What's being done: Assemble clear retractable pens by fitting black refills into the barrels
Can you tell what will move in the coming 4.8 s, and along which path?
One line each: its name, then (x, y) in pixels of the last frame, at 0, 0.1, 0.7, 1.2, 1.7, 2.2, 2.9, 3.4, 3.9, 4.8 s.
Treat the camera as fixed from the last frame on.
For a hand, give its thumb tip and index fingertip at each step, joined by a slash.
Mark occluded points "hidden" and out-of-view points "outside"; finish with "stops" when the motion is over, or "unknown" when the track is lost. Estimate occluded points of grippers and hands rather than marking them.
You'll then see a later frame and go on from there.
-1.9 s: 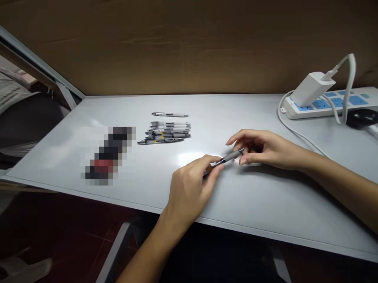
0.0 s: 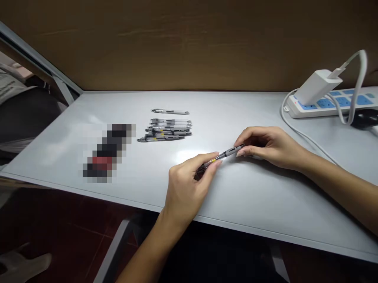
clear retractable pen with grey grip: (219, 158) (217, 160) (228, 165) (223, 167) (222, 156) (217, 165) (224, 165) (226, 141) (163, 114) (162, 119)
left hand: (219, 163)/(221, 156) (219, 165)/(222, 158) (235, 192)/(242, 163) (206, 185)/(222, 171) (208, 174)/(212, 158) (211, 175)/(212, 166) (213, 183)/(224, 168) (210, 192)/(189, 149) (190, 186)/(181, 154) (189, 186)/(184, 157)
right hand: (236, 152)/(237, 153) (237, 149)/(243, 159) (237, 149)/(234, 151) (240, 157)/(240, 157) (241, 150)/(241, 148) (238, 151)/(236, 159) (232, 161)/(227, 166) (226, 148)/(219, 143) (162, 113)/(156, 114) (162, 119)/(163, 121)

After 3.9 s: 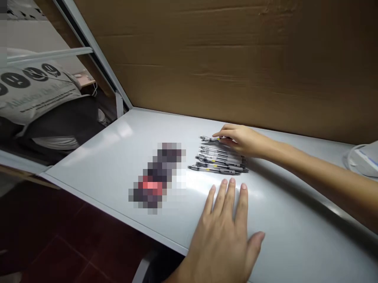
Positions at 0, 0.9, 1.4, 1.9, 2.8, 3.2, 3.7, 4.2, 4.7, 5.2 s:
clear retractable pen barrel: (214, 170) (214, 170) (214, 170) (215, 175) (299, 177) (295, 176) (291, 184) (285, 184) (289, 176) (286, 189)
grey pen grip and tip section: hidden hidden hidden hidden hidden (312, 175) (308, 181) (298, 182) (299, 176) (298, 191)
left hand: (264, 237)/(248, 190) (264, 236)/(250, 195) (244, 214)/(235, 178) (221, 197)/(225, 179) (286, 187)/(285, 184) (282, 183)/(286, 183) (302, 188)/(285, 192) (289, 189)/(277, 191) (293, 184)/(277, 182) (290, 198)/(276, 195)
right hand: (222, 140)/(211, 138) (217, 145)/(213, 145) (272, 183)/(255, 172) outside/(373, 281) (329, 183)/(313, 196) (332, 168)/(323, 181) (321, 178)/(315, 184) (310, 173)/(301, 179) (310, 174)/(300, 175) (307, 193)/(300, 195)

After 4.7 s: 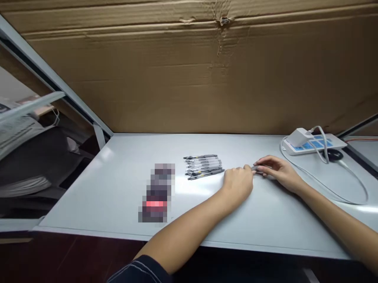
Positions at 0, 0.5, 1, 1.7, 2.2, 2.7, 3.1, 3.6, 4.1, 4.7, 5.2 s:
clear retractable pen barrel: (251, 169) (253, 179) (257, 211) (245, 211) (241, 209) (240, 210) (237, 209) (239, 206) (243, 215) (248, 218) (227, 200)
grey pen grip and tip section: (256, 168) (256, 178) (259, 210) (251, 208) (248, 206) (245, 208) (244, 208) (244, 207) (252, 215) (256, 219) (249, 200)
left hand: (253, 174)/(245, 175) (253, 184)/(246, 184) (257, 214)/(249, 211) (240, 208)/(240, 209) (239, 210)/(238, 203) (245, 213)/(234, 205) (241, 211)/(232, 209) (239, 209)/(234, 204) (244, 216)/(241, 210) (249, 218)/(240, 211) (230, 202)/(224, 198)
right hand: (259, 167)/(257, 167) (259, 179)/(258, 180) (267, 218)/(258, 214) (259, 215)/(255, 210) (255, 207)/(249, 208) (251, 209)/(247, 207) (248, 203)/(245, 208) (248, 207)/(240, 205) (262, 219)/(253, 214) (260, 227)/(247, 214) (259, 208)/(244, 197)

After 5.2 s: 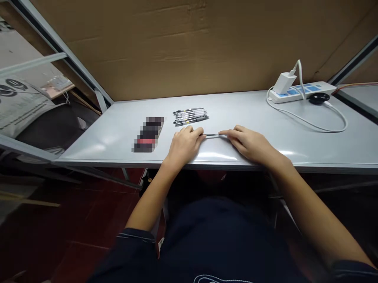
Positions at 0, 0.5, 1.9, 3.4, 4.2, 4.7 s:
clear retractable pen barrel: (203, 136) (201, 135) (195, 137) (184, 145) stops
grey pen grip and tip section: (223, 135) (230, 135) hidden (235, 139) (238, 135) (238, 135)
thin black pen refill: (211, 135) (211, 134) (207, 135) (202, 127) stops
left hand: (205, 137)/(202, 138) (202, 136)/(199, 136) (197, 135)/(191, 136) (198, 150)/(176, 114) (198, 146)/(184, 120) (194, 144)/(192, 135)
right hand: (231, 139)/(220, 135) (231, 135)/(229, 137) (218, 131)/(217, 134) (242, 141)/(236, 139) (243, 141)/(236, 133) (243, 142)/(234, 135)

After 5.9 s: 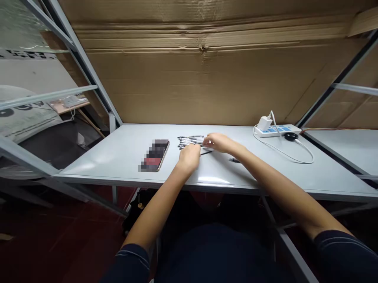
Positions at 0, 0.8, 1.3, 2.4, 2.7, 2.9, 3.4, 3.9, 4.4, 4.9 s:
clear retractable pen barrel: hidden hidden hidden (191, 164) (194, 166) (198, 166) (199, 167) (202, 168) (214, 163) (217, 166)
thin black pen refill: (206, 153) (206, 152) (209, 162) (215, 163) (214, 165) (215, 166) (213, 167) (212, 168) (220, 163) hidden
left hand: (202, 155)/(199, 151) (194, 155)/(197, 158) (194, 164)/(199, 165) (198, 166)/(196, 161) (194, 164)/(196, 167) (195, 165)/(200, 166) (197, 167)/(197, 171) (205, 168)/(205, 167) (211, 166)/(217, 162) (217, 165)/(225, 166)

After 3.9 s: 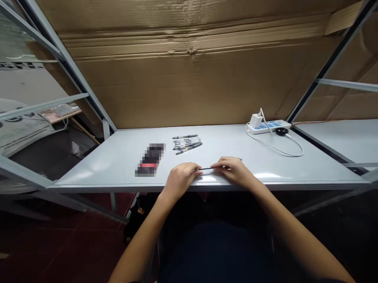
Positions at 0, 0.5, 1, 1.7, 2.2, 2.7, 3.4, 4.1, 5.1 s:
clear retractable pen barrel: (197, 169) (209, 163) (211, 165) (208, 160) (212, 165) (212, 167) (211, 167) (214, 166) (210, 161)
thin black pen refill: (207, 168) (214, 163) hidden hidden hidden hidden hidden hidden hidden
left hand: (200, 169)/(200, 168) (206, 166)/(212, 162) (212, 165)/(219, 165) (204, 163)/(209, 162) (206, 167)/(213, 167) (207, 169)/(215, 169) (210, 168)/(216, 165) (213, 168)/(219, 164) (209, 164)/(214, 162)
right hand: (215, 168)/(211, 169) (217, 163)/(218, 157) (217, 163)/(217, 157) (226, 159)/(217, 157) (219, 167)/(216, 165) (219, 168)/(215, 163) (220, 169)/(218, 170) (219, 170)/(215, 171) (220, 163)/(219, 163)

